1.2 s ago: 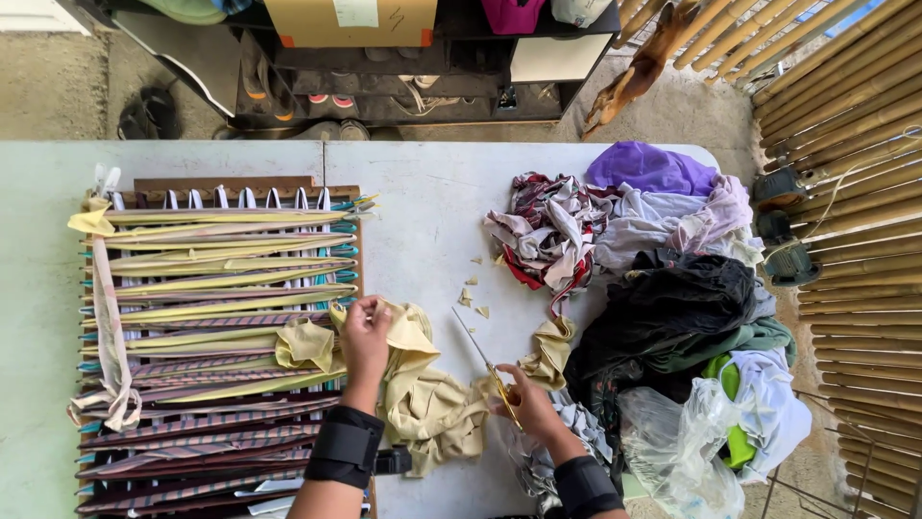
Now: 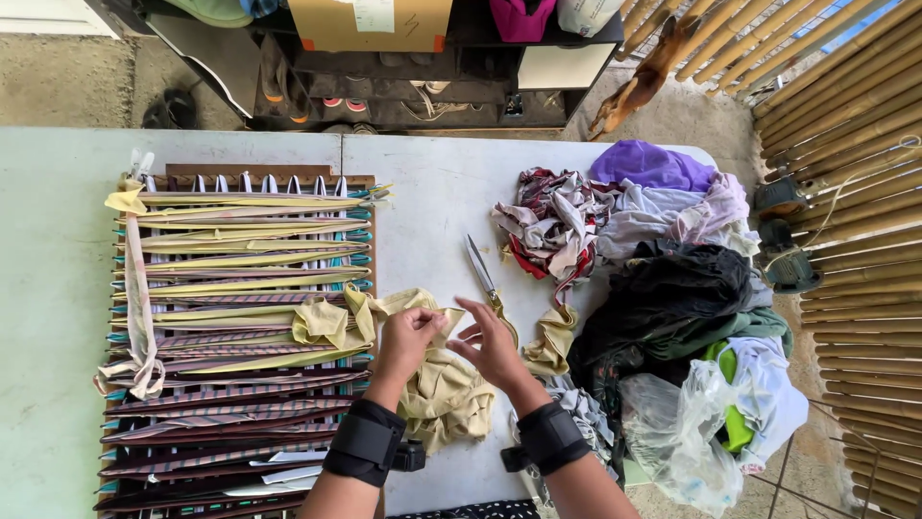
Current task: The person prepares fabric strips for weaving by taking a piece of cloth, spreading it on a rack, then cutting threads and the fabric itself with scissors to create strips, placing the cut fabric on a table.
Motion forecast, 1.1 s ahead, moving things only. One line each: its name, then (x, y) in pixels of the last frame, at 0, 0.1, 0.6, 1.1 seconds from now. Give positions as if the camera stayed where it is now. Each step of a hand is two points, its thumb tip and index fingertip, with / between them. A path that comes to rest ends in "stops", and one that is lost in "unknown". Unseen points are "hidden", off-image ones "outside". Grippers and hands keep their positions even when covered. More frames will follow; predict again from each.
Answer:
pale yellow fabric strip: (439, 378) (441, 380) (473, 358) (458, 381)
left hand: (442, 318)/(442, 319) (438, 315)/(442, 316) (358, 307)/(367, 314) (422, 324)/(431, 329)
right hand: (449, 343)/(455, 300) (460, 330)/(463, 319) (622, 342)/(622, 328) (438, 340)/(433, 326)

